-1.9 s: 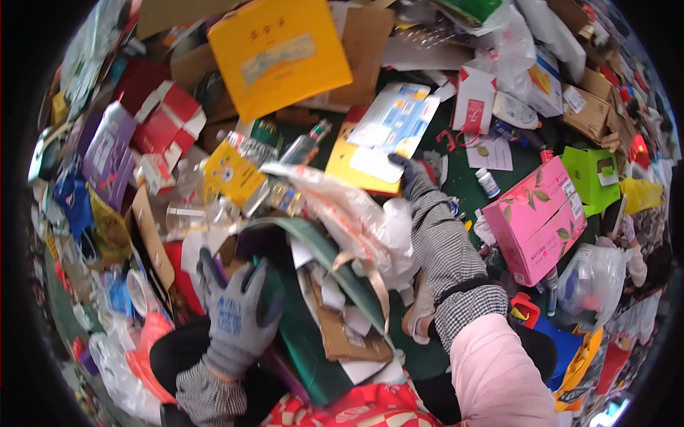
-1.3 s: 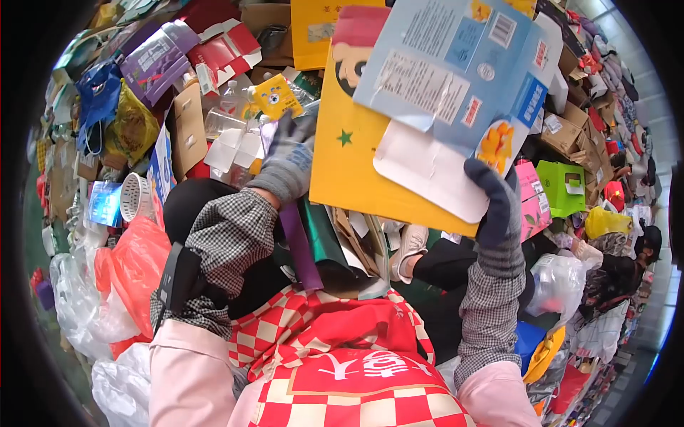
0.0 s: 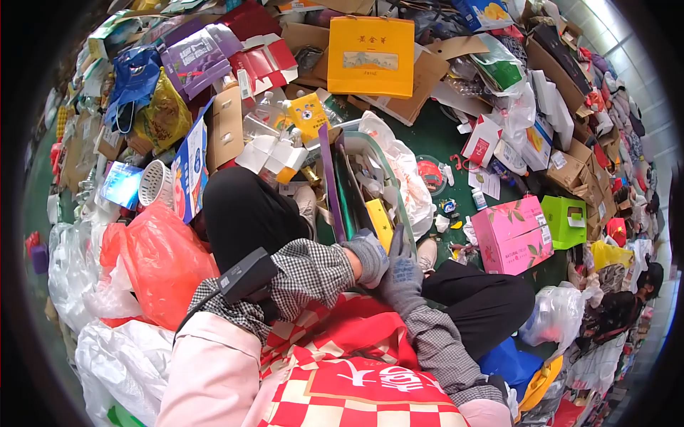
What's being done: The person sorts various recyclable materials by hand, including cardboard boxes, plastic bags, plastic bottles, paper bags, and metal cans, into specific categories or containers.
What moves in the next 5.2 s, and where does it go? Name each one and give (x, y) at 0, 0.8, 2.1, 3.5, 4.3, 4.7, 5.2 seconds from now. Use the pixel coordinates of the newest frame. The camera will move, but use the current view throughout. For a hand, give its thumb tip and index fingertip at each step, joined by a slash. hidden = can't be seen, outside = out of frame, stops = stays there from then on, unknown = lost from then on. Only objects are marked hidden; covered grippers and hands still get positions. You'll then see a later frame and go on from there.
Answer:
flattened yellow box and light blue carton: (378, 222) (387, 234) stops
green bag of flattened cardboard: (366, 192) (369, 211) stops
clear plastic box: (264, 130) (264, 130) (268, 130) (350, 42) (528, 161) (533, 357) outside
left hand: (370, 277)/(368, 264) (270, 164)/(267, 140) (255, 127)/(256, 111) (325, 69)/(337, 63) (470, 158)/(498, 143) (355, 129)/(350, 125) (354, 124)/(347, 121)
right hand: (380, 266)/(406, 225) (393, 225)/(400, 195) (418, 177)/(421, 157) (435, 169)/(441, 146) (523, 210)/(515, 196) (518, 372)/(518, 365) outside

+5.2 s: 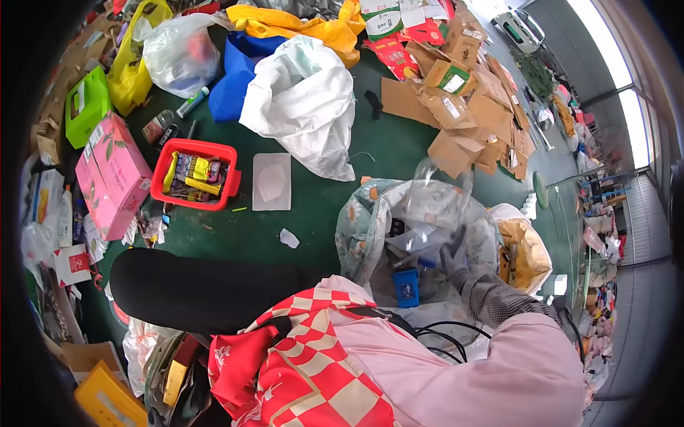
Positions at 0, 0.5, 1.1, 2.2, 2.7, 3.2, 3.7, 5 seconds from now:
flattened blue and white milk carton: hidden hidden outside outside hidden (106, 151) (109, 222) hidden
left hand: (153, 406)/(156, 409) (150, 410)/(150, 408) outside outside unknown
right hand: (443, 247)/(459, 229) (416, 268)/(412, 256) (91, 273)/(77, 262) (128, 410)/(122, 410) unknown

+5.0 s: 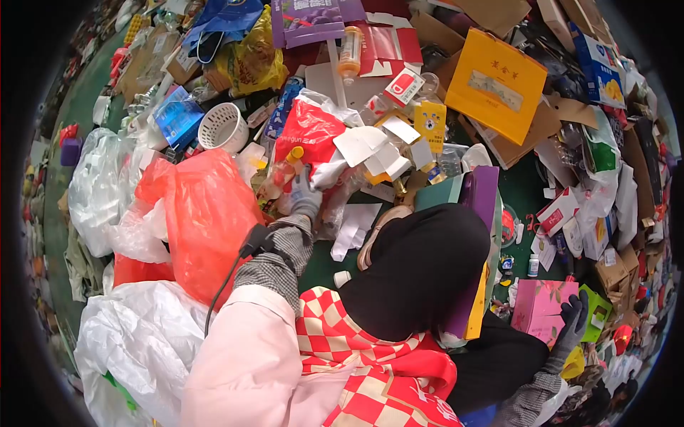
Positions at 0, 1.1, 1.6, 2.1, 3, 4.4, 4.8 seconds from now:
red and white plastic bag with contents: (313, 137) (338, 170) (337, 187) (337, 193) (337, 162) (348, 177) (348, 180)
left hand: (320, 188)/(305, 169) (353, 221)/(359, 215) (341, 137)/(328, 128) (348, 233)/(353, 217) (298, 192)/(297, 181) (309, 139)/(316, 125) (320, 153)/(325, 137)
right hand: (578, 306)/(582, 293) (568, 285)/(572, 272) (564, 290)/(568, 278) (559, 278)/(562, 267) (352, 196)/(350, 185) (387, 217)/(390, 208) (368, 200)/(369, 182)

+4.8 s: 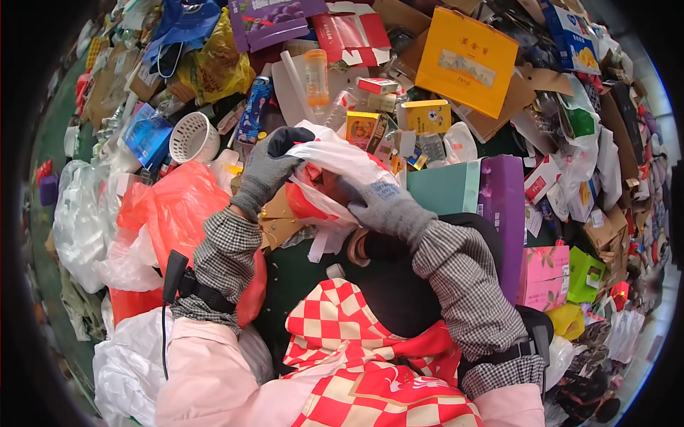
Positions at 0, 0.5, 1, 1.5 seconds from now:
red and white plastic bag with contents: (333, 176) (322, 176) (304, 204) (279, 170)
left hand: (303, 154)/(306, 137) (305, 138)/(311, 131) (352, 210)/(335, 151) (214, 102)/(228, 111)
right hand: (359, 196)/(356, 177) (346, 200)/(356, 148) (351, 196)/(351, 186) (453, 196)/(453, 168)

